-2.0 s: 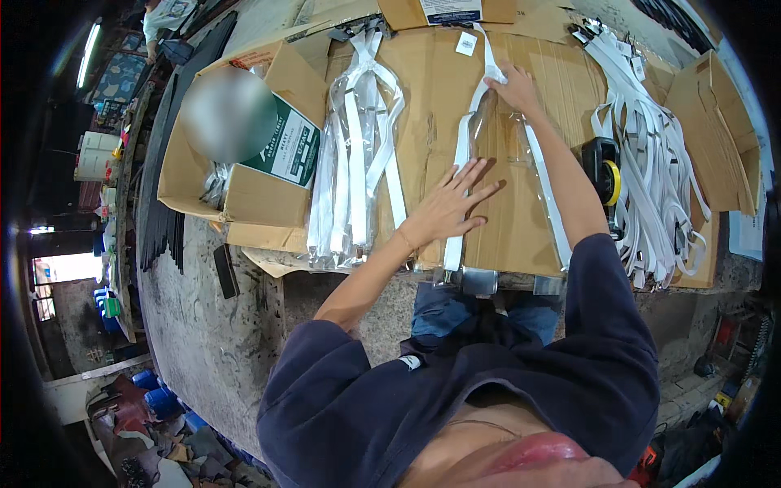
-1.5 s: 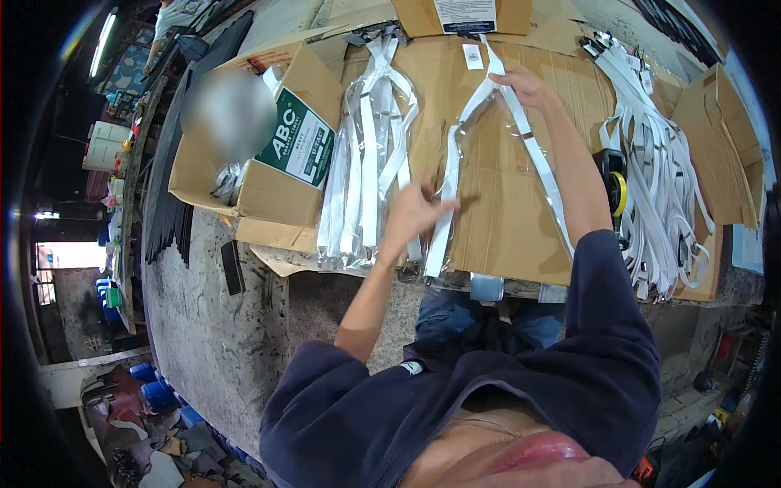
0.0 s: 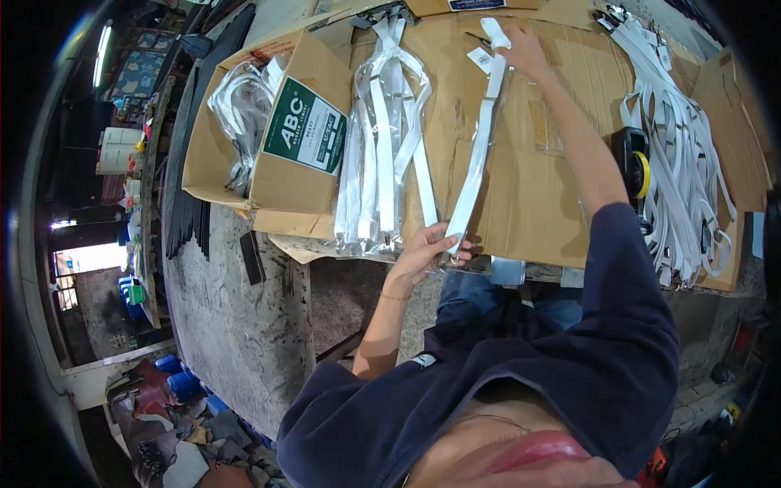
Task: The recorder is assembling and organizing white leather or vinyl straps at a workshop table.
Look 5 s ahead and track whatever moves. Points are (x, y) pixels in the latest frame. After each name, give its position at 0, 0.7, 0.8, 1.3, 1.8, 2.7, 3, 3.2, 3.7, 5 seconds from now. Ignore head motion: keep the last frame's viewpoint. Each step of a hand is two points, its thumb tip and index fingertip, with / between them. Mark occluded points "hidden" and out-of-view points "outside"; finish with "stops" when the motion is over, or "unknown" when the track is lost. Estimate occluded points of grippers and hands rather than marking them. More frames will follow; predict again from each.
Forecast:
white Y-shaped suspenders in clear plastic sleeves: (486, 120) (480, 140) (477, 140) (475, 117) (479, 118) (489, 130) (480, 142) (481, 150) (479, 167) (474, 190)
left hand: (456, 236)/(464, 232) (451, 247)/(458, 249) (448, 250)/(456, 253) (473, 111)/(456, 105) (484, 95)/(494, 105) (477, 226)/(485, 228) (464, 235)/(474, 237) (462, 243)/(471, 243) (447, 250)/(459, 253) (444, 282)/(442, 274)
right hand: (500, 43)/(506, 34) (492, 86)/(490, 73) (503, 66)/(507, 56) (494, 37)/(491, 39) (494, 30)/(494, 37) (493, 54)/(505, 39) (497, 113)/(489, 94) (492, 134)/(481, 114) (483, 209)/(476, 202) (458, 273)/(450, 258)

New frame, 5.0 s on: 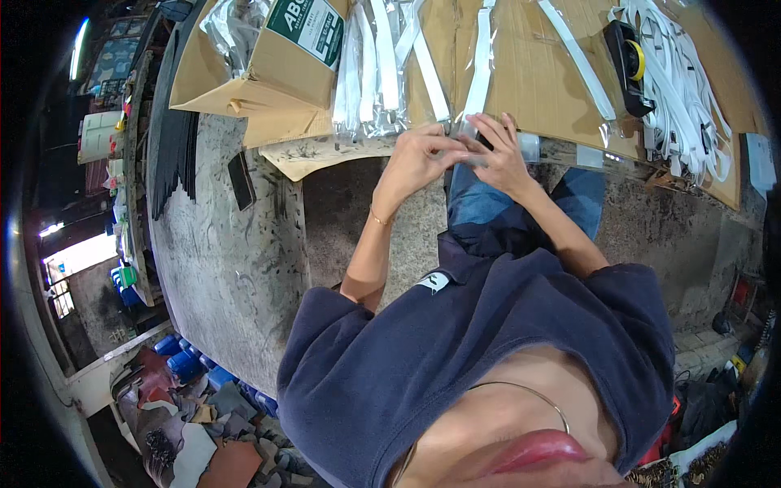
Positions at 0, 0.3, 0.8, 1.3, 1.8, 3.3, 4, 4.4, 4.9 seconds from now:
white Y-shaped suspenders in clear plastic sleeves: (482, 63) (483, 61) (484, 66) (485, 66) (487, 76) (488, 74) (485, 82) (485, 85) (490, 85)
left hand: (459, 154)/(457, 146) (472, 111)/(471, 112) (480, 99)/(468, 99) (479, 99)/(478, 88) (480, 102)/(481, 97) (469, 172)/(452, 135) (457, 175)/(455, 161) (457, 170)/(472, 156) (465, 163)/(483, 150)
right hand: (471, 157)/(462, 137) (470, 147)/(475, 127) (491, 103)/(492, 106) (490, 90)/(500, 88) (488, 166)/(486, 144) (486, 155)/(487, 147) (484, 165)/(480, 153) (484, 169)/(476, 155) (490, 170)/(485, 155)

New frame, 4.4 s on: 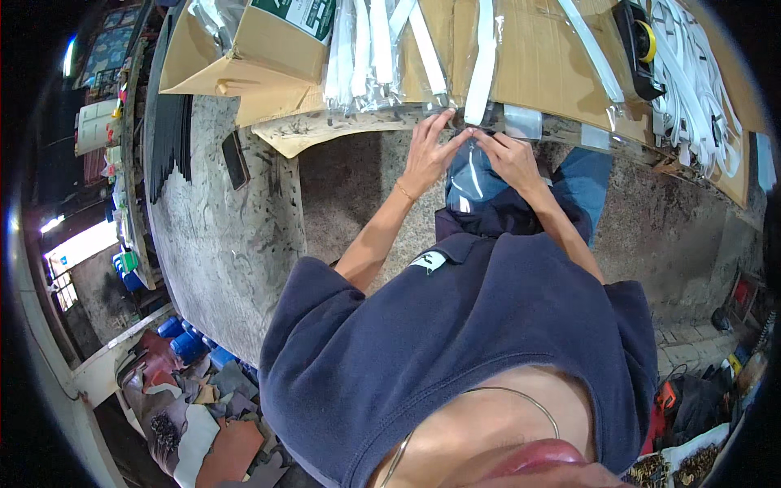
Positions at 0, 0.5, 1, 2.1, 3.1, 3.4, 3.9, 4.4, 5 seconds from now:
white Y-shaped suspenders in clear plastic sleeves: (486, 59) (491, 59) (491, 61) (489, 60) (488, 69) (486, 70) (487, 78) (488, 75) (491, 58)
left hand: (455, 146)/(471, 131) (463, 139)/(482, 125) (466, 134)/(490, 118) (459, 133)/(486, 109) (520, 73)/(505, 35) (520, 74)/(503, 34) (517, 69)/(500, 32) (513, 68)/(502, 31) (472, 68)/(465, 63)
right hand: (484, 145)/(475, 131) (489, 146)/(484, 131) (491, 129)/(487, 129) (480, 137)/(477, 133) (496, 177)/(472, 169) (480, 179)/(477, 173) (483, 198)/(468, 192) (498, 105)/(497, 100) (497, 83)/(501, 81)

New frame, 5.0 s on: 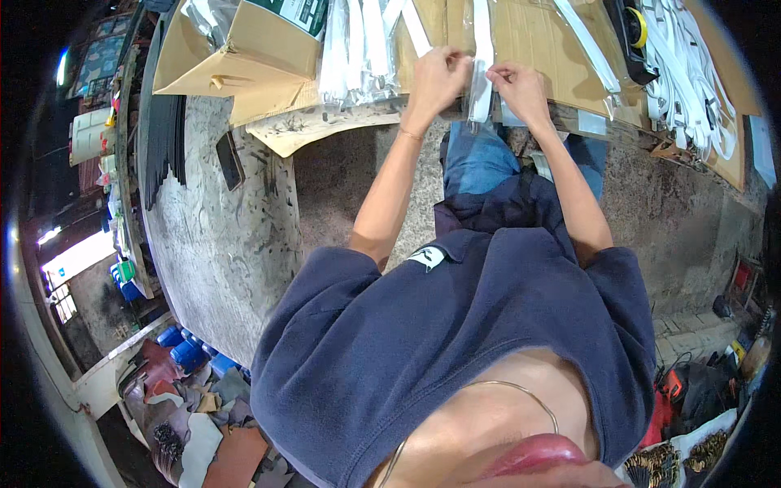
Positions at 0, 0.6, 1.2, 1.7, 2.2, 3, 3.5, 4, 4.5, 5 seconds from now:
white Y-shaped suspenders in clear plastic sleeves: (483, 49) (492, 38) (488, 19) (488, 20) (491, 21) (490, 25) (487, 28) (484, 34) stops
small piece of clear tape: hidden hidden hidden hidden hidden (646, 77) (643, 75) (545, 63) (492, 65) (492, 65)
left hand: (465, 59)/(457, 55) (489, 90)/(491, 77) (479, 93)/(483, 80) (476, 94)/(482, 80) (476, 94)/(482, 80) (473, 95)/(480, 80) (471, 97)/(478, 81) (483, 95)/(486, 83) (486, 98)/(491, 81) (488, 99)/(492, 82)
right hand: (490, 74)/(494, 72) (503, 74)/(511, 63) (644, 62)/(640, 65) (640, 58)/(635, 62) (649, 62)/(646, 65) (647, 81)/(652, 78) (643, 90)/(641, 64) (542, 59)/(542, 57) (499, 60)/(491, 63) (497, 60)/(492, 62)

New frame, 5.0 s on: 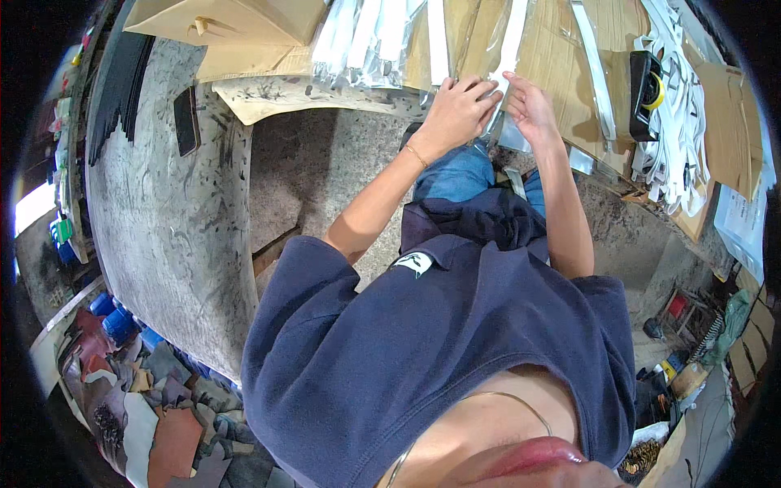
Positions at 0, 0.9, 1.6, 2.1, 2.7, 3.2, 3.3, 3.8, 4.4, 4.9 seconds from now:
white Y-shaped suspenders in clear plastic sleeves: (510, 46) (514, 44) (518, 52) (526, 38) (591, 39) (608, 64) (607, 70) (633, 127) (608, 120) (609, 121)
left hand: (490, 112)/(499, 96) (491, 109)/(499, 97) (483, 104)/(492, 90) (542, 106)/(543, 92) outside (579, 30)/(573, 6) (576, 28)/(571, 4) (592, 207)/(612, 186) (582, 203)/(594, 199) (578, 183)/(585, 154)
right hand: (509, 76)/(502, 75) (499, 79)/(517, 73) (493, 73)/(510, 70) (607, 167)/(613, 165) (593, 195)/(597, 177) (598, 222)/(596, 212) (599, 230)/(599, 211) (606, 205)/(602, 195) (579, 181)/(575, 155) (585, 169)/(587, 158)

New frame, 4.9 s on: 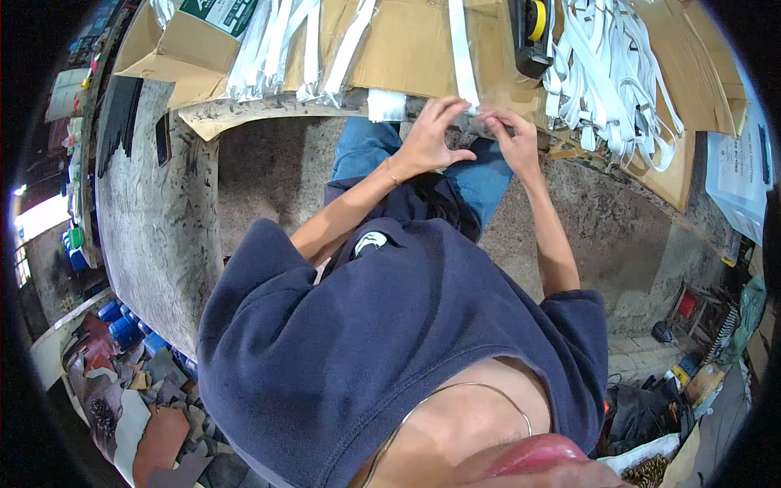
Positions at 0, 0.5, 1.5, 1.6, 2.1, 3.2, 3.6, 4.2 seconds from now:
left hand: (473, 143)/(470, 109) (456, 143)/(467, 132) (463, 121)/(458, 104) (461, 133)/(459, 112) (457, 134)/(456, 128) (460, 133)/(470, 121) (457, 132)/(463, 116) (448, 137)/(458, 124)
right hand: (485, 128)/(484, 116) (487, 141)/(476, 128) (474, 90)/(472, 85) (477, 92)/(473, 80) (495, 134)/(482, 123) (480, 131)/(474, 126) (473, 132)/(472, 126) (469, 141)/(466, 129)

